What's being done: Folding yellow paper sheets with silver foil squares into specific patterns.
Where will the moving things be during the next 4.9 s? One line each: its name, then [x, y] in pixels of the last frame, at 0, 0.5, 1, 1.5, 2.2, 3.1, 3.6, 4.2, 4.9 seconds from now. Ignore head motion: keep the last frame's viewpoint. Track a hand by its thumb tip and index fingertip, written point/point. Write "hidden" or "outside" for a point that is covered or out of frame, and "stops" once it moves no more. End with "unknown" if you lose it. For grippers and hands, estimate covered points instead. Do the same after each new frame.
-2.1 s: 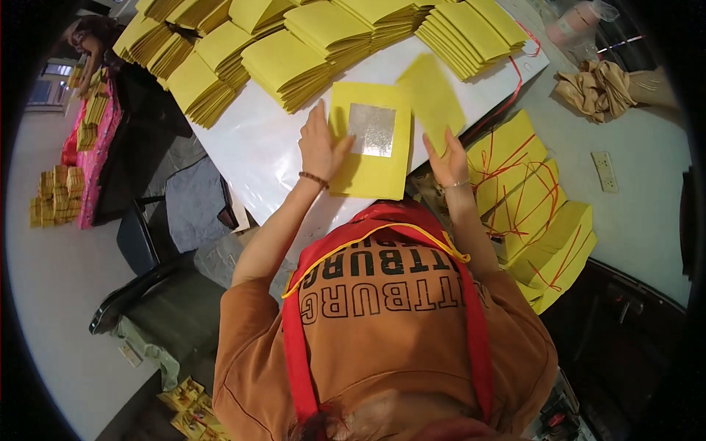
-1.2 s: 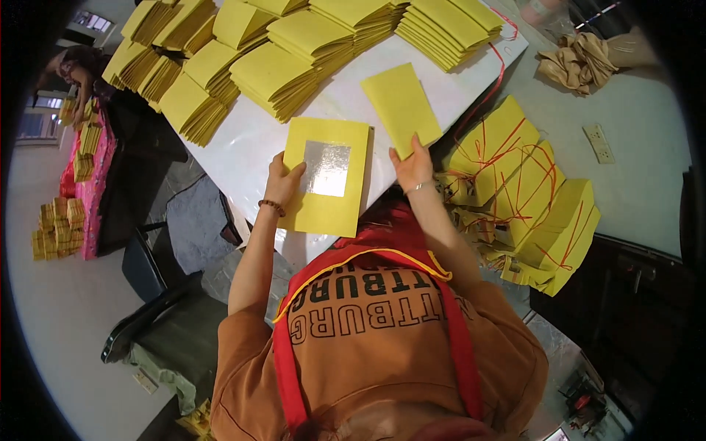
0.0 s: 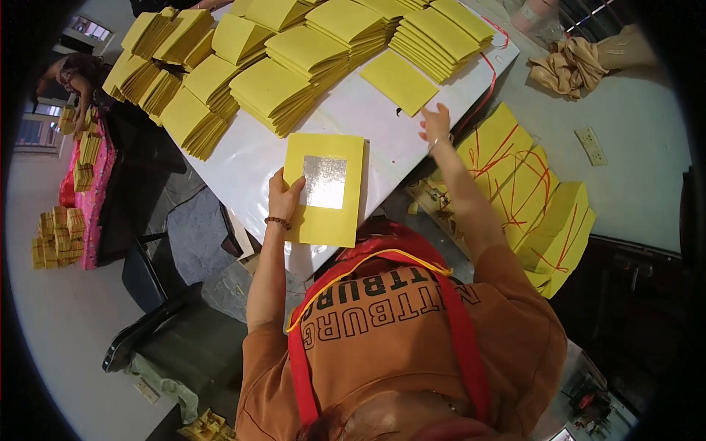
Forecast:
left hand: [301, 180]/[290, 168] [307, 178]/[288, 158] [318, 179]/[303, 153] [362, 202]/[352, 177] [341, 191]/[338, 178] [334, 185]/[335, 190] [336, 189]/[339, 188] [343, 199]/[342, 183] [339, 195]/[342, 183]
right hand: [420, 108]/[432, 105] [357, 189]/[360, 175] [356, 204]/[354, 197] [345, 210]/[357, 194] [336, 219]/[347, 189] [361, 208]/[378, 186] [341, 195]/[342, 183] [310, 223]/[333, 186] [312, 232]/[334, 186]

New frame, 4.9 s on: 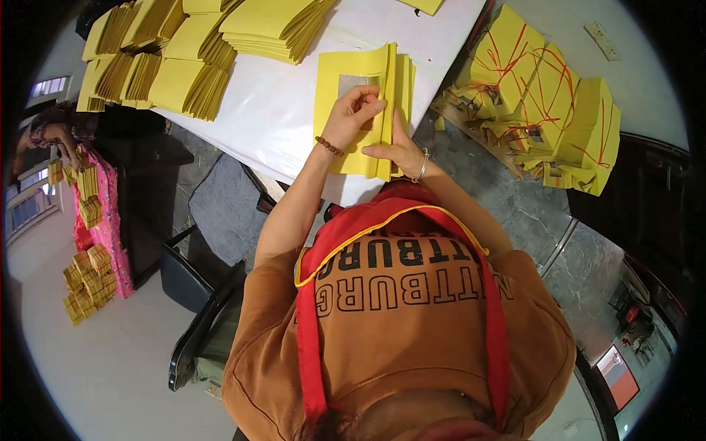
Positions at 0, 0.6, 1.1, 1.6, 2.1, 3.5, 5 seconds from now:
left hand: [383, 104]/[380, 92] [384, 103]/[381, 82] [382, 104]/[377, 87] [398, 111]/[381, 82] [370, 95]/[369, 74] [394, 105]/[383, 88] [379, 102]/[375, 97]

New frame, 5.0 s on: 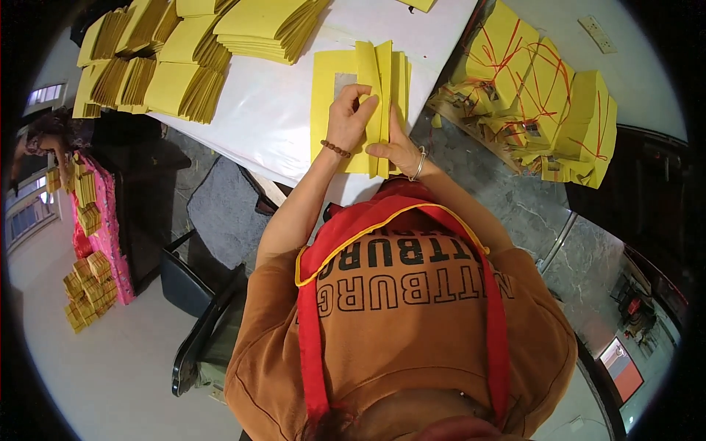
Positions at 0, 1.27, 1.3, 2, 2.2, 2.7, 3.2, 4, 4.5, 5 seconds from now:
left hand: [376, 100]/[372, 95] [377, 101]/[373, 94] [375, 101]/[372, 96] [390, 105]/[379, 89] [386, 104]/[378, 90] [385, 100]/[380, 87] [387, 104]/[378, 89] [370, 105]/[378, 90] [364, 92]/[357, 72] [336, 136]/[340, 109]
right hand: [364, 147]/[377, 93] [364, 147]/[379, 94] [364, 147]/[378, 95] [364, 148]/[381, 96] [364, 146]/[380, 94] [364, 148]/[378, 93] [365, 148]/[381, 96] [396, 110]/[418, 82] [383, 116]/[385, 102] [399, 116]/[389, 103]

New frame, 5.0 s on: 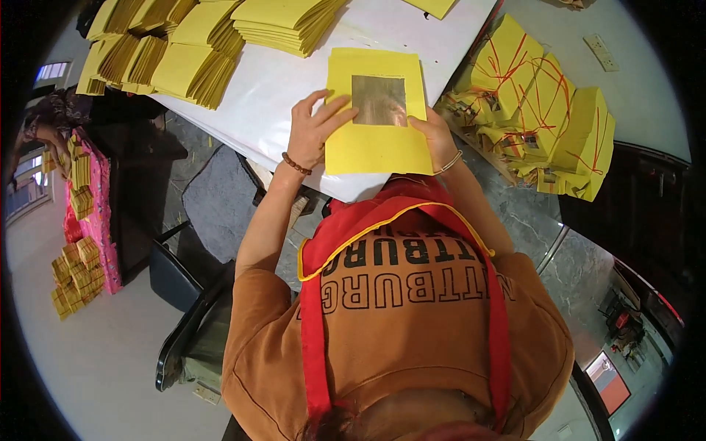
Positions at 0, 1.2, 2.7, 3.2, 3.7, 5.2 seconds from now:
small batch of yellow foil sheets: [377, 110] [366, 105] [370, 103] [366, 108] [369, 104] [405, 2]
left hand: [346, 130]/[353, 104] [333, 119]/[323, 98] [330, 109]/[323, 109] [388, 119]/[390, 93] [371, 104]/[366, 74] [355, 94]/[365, 60]
right hand: [409, 116]/[399, 103] [400, 119]/[419, 87] [401, 113]/[403, 103] [397, 119]/[397, 112] [366, 152]/[372, 115] [438, 20]/[442, 7]

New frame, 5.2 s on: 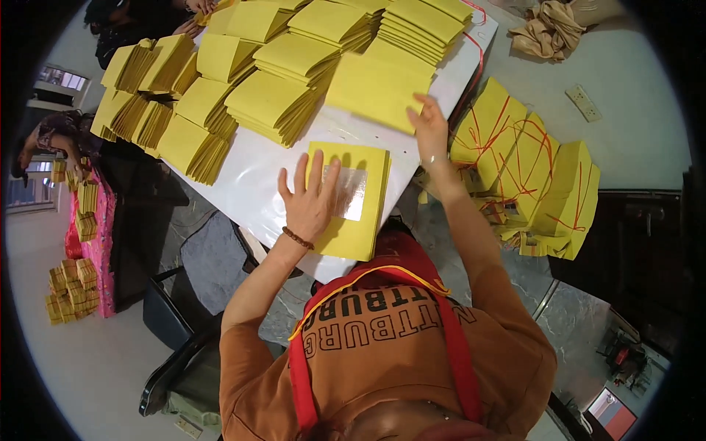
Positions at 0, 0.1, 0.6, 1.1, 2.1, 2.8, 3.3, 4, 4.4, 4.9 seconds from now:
small batch of yellow foil sheets: [378, 92] [391, 72] [397, 74] [400, 72] [383, 110] stops
left hand: [327, 190]/[334, 161] [335, 202]/[342, 176] [343, 209]/[347, 192] [345, 209]/[346, 193] [354, 219]/[358, 205] [351, 208]/[354, 198] [364, 196]/[351, 184] [345, 183]/[345, 182] [373, 199]/[358, 190] [364, 215]/[365, 200]
right hand: [408, 110]/[413, 95] [412, 91]/[417, 79] [415, 87]/[420, 79] [419, 87]/[422, 79] [429, 274]/[419, 275] [374, 225]/[379, 202] [364, 221]/[373, 192] [372, 195]/[391, 170] [381, 192]/[357, 185] [363, 200]/[370, 179]

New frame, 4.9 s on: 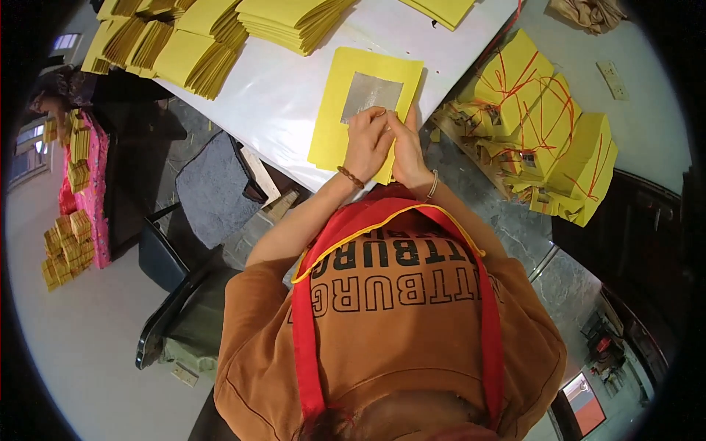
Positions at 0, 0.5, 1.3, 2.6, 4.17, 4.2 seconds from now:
left hand: [388, 132]/[391, 116] [388, 102]/[382, 95] [380, 105]/[382, 100] [374, 105]/[374, 92] [377, 105]/[377, 88] [374, 102]/[374, 84]
right hand: [391, 113]/[398, 94] [365, 134]/[386, 91] [359, 148]/[381, 100] stops

